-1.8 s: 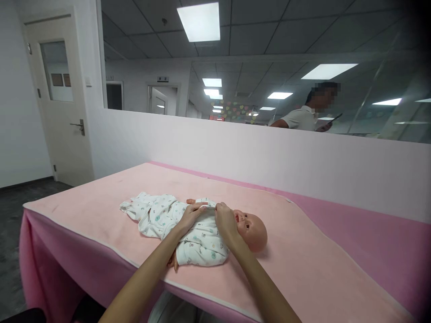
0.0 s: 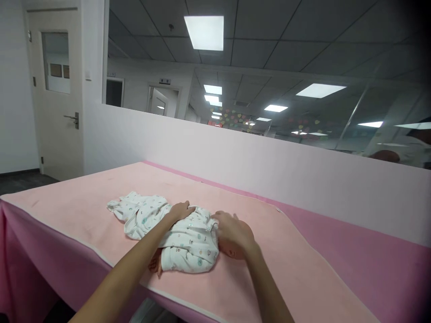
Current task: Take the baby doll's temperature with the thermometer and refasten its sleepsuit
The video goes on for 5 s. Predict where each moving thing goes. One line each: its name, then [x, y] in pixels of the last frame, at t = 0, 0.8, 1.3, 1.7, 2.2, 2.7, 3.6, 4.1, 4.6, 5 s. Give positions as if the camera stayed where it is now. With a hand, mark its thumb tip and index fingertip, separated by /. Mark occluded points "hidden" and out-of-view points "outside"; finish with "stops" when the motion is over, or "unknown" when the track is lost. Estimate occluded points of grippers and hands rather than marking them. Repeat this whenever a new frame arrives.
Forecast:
left hand: [195, 208]/[190, 208] [187, 204]/[187, 205] [185, 206]/[187, 205] [186, 207]/[187, 206] [186, 207]/[186, 207] [186, 206]/[186, 206] [186, 206]/[187, 206] [182, 206]/[186, 203] stops
right hand: [220, 227]/[212, 224] [246, 219]/[231, 223] [244, 221]/[235, 224] [245, 221]/[237, 224] [245, 221]/[235, 223] [244, 221]/[234, 224] [247, 221]/[244, 221] [246, 220]/[243, 221] unknown

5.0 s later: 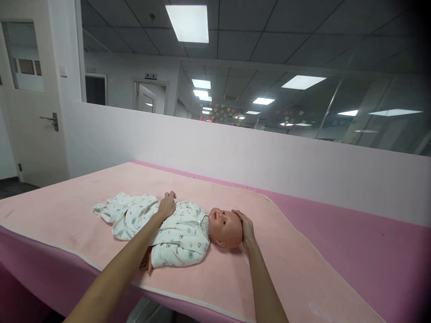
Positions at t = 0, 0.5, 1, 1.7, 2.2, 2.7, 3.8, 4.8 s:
left hand: [172, 201]/[175, 198] [172, 200]/[175, 198] [175, 199]/[177, 199] [174, 202]/[176, 201] [174, 202]/[176, 201] [173, 202]/[174, 201] [186, 205]/[187, 206] [192, 201]/[192, 208]
right hand: [236, 211]/[233, 211] [236, 211]/[232, 211] [236, 211]/[233, 211] [236, 211]/[232, 210] [235, 211]/[231, 210] [235, 211]/[231, 211] [238, 207]/[236, 206] [201, 211]/[197, 214]

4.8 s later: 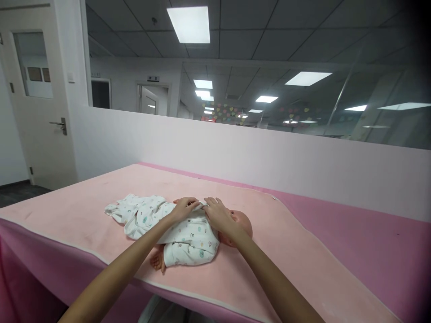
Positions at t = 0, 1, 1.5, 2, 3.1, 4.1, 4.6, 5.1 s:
glass thermometer with blue end: hidden [210, 203] [213, 211] [247, 266] [251, 271] stops
left hand: [200, 202]/[201, 209] [202, 201]/[206, 200] [204, 205]/[209, 205] [208, 220]/[210, 220] [208, 217]/[210, 220] [208, 219]/[209, 223] [209, 223]/[211, 220] [208, 223]/[208, 221]
right hand: [209, 212]/[205, 215] [228, 203]/[222, 214] [237, 219]/[228, 220] [257, 264]/[251, 261] [207, 228]/[204, 226] [211, 224]/[207, 222] [212, 225]/[206, 227] [211, 225]/[206, 226]

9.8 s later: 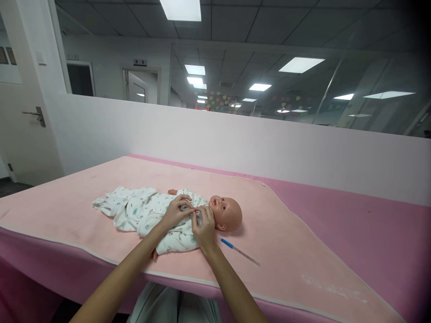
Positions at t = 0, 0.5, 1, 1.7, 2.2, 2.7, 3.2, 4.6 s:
left hand: [194, 209]/[194, 209] [191, 207]/[187, 206] [192, 211]/[183, 212] [186, 205]/[182, 212] [184, 205]/[180, 209] [178, 206]/[180, 208] [180, 206]/[181, 206] [181, 204]/[187, 201]
right hand: [196, 213]/[193, 211] [196, 213]/[194, 211] [196, 214]/[195, 216] [195, 214]/[191, 208] [190, 213]/[185, 210] [186, 209]/[181, 212] [187, 212]/[181, 211] [187, 206]/[185, 206]

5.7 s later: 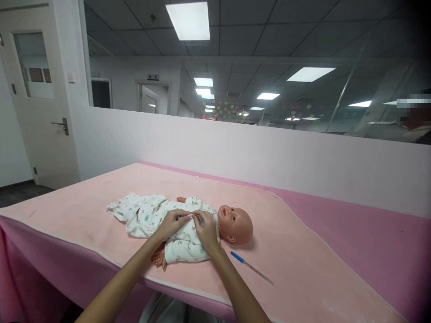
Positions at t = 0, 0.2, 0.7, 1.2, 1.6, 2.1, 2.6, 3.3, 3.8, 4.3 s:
left hand: [191, 216]/[195, 213] [191, 216]/[195, 213] [191, 217]/[194, 213] [190, 215]/[191, 214] [190, 215]/[192, 213] [189, 217]/[188, 213] [179, 218]/[181, 219] [176, 211]/[178, 213] [177, 211]/[178, 216] [178, 220]/[181, 214]
right hand: [195, 216]/[191, 215] [195, 215]/[191, 216] [196, 215]/[192, 216] [197, 215]/[191, 214] [196, 213]/[193, 214] [191, 220]/[189, 219] [187, 219]/[185, 215] [178, 216]/[177, 217] stops

